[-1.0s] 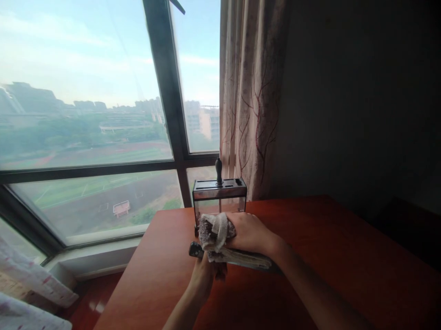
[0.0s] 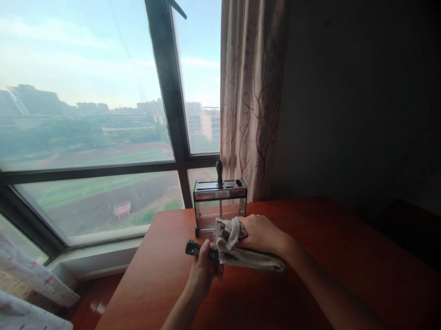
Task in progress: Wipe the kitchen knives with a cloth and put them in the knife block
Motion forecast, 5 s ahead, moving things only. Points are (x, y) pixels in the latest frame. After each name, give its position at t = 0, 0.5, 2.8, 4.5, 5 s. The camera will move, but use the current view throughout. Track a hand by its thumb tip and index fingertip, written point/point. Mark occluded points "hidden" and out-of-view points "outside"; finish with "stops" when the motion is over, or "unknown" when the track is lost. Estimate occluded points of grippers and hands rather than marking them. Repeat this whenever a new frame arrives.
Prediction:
black-handled steel cleaver: (224, 255) (227, 246) (229, 228) (239, 220) (238, 223)
folded gray-brown cloth: (238, 245) (263, 244) (270, 242) (238, 241) (238, 243)
left hand: (211, 239)/(220, 254) (201, 236)/(212, 251) (205, 238)/(212, 245) (219, 244)/(227, 243) (214, 240)/(222, 237)
right hand: (231, 244)/(237, 232) (256, 239)/(256, 230) (283, 237)/(264, 229) (246, 227)/(236, 222) (243, 238)/(248, 224)

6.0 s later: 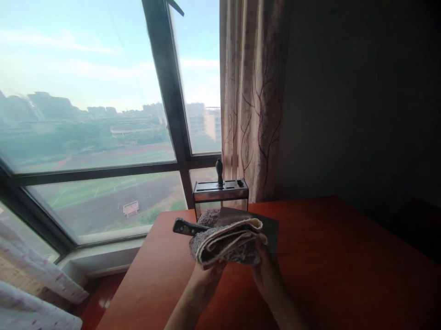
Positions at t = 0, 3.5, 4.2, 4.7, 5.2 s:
black-handled steel cleaver: (231, 218) (219, 245) (216, 245) (221, 246) (219, 241)
folded gray-brown cloth: (225, 241) (176, 265) (174, 257) (174, 252) (173, 248)
left hand: (220, 265)/(220, 237) (165, 251)/(169, 243) (161, 248)/(167, 237) unknown
right hand: (257, 239)/(258, 226) (251, 242)/(253, 253) (249, 244)/(249, 257) (254, 241)/(257, 250) (250, 241)/(251, 250)

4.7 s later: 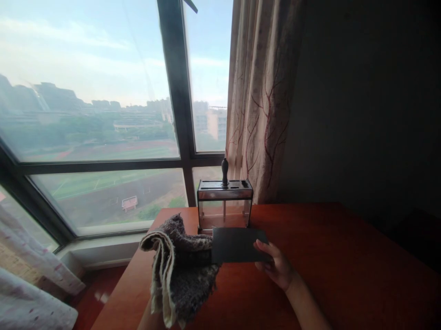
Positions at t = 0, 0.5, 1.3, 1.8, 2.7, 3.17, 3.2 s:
black-handled steel cleaver: (223, 246) (221, 240) (219, 261) (212, 247) (220, 247) stops
folded gray-brown cloth: (176, 249) (175, 244) (189, 250) (179, 244) (184, 246) (181, 244) (181, 244)
right hand: (257, 242)/(259, 251) (253, 242)/(253, 251) (226, 280)/(229, 291) (234, 257)/(230, 273) (248, 251)/(241, 261) (248, 249)/(242, 250) (248, 250)/(242, 250)

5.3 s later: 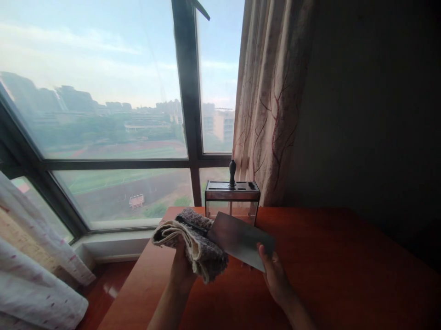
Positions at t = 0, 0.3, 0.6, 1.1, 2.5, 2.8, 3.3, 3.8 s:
black-handled steel cleaver: hidden (224, 240) (223, 260) (214, 248) (216, 251) (218, 245) (226, 248) (227, 262)
folded gray-brown cloth: (193, 244) (194, 240) (193, 243) (179, 240) (177, 243) (179, 244) (198, 245) hidden
left hand: (184, 235)/(191, 225) (192, 233)/(193, 223) (189, 232)/(190, 227) (177, 230)/(178, 222) (170, 233)/(173, 225) (173, 236)/(180, 226) (198, 237)/(201, 229) unknown

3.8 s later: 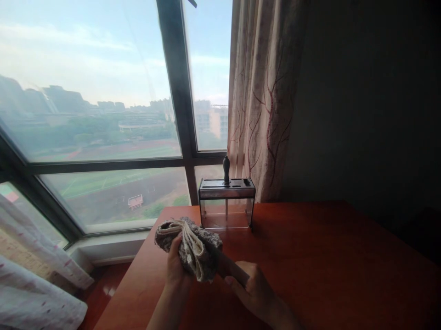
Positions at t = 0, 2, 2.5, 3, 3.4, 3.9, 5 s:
black-handled steel cleaver: (223, 261) (217, 243) (228, 245) (217, 261) (227, 266) (225, 269) (217, 253)
folded gray-brown cloth: hidden hidden (194, 246) (184, 244) (199, 245) hidden (187, 247)
right hand: (228, 280)/(228, 286) (257, 246)/(249, 254) (240, 261)/(236, 266) (231, 280)/(223, 275) (231, 273)/(223, 267) (228, 273)/(221, 269) (228, 272)/(224, 283)

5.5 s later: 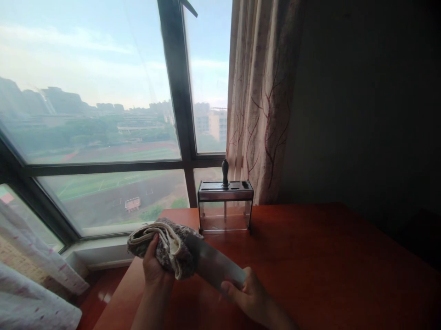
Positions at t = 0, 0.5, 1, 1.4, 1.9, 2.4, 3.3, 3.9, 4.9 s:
black-handled steel cleaver: (206, 258) (205, 255) (213, 238) (215, 238) (211, 232) (208, 245) (207, 243) (206, 226) (203, 226)
folded gray-brown cloth: (167, 247) (164, 247) (200, 252) (201, 254) (206, 258) (196, 253) (198, 253) (211, 260) (206, 259)
left hand: (161, 237)/(161, 227) (159, 237)/(159, 225) (191, 237)/(200, 231) (192, 238)/(199, 234) (200, 239)/(207, 237) (188, 238)/(194, 234) (190, 238)/(196, 235) (206, 242)/(210, 239) (200, 240)/(207, 239)
right hand: (224, 284)/(222, 295) (234, 271)/(226, 287) (230, 270)/(223, 286) (231, 270)/(237, 289) (231, 269)/(235, 291) (226, 276)/(232, 298) (228, 273)/(229, 291) (229, 270)/(226, 286) (228, 273)/(225, 288)

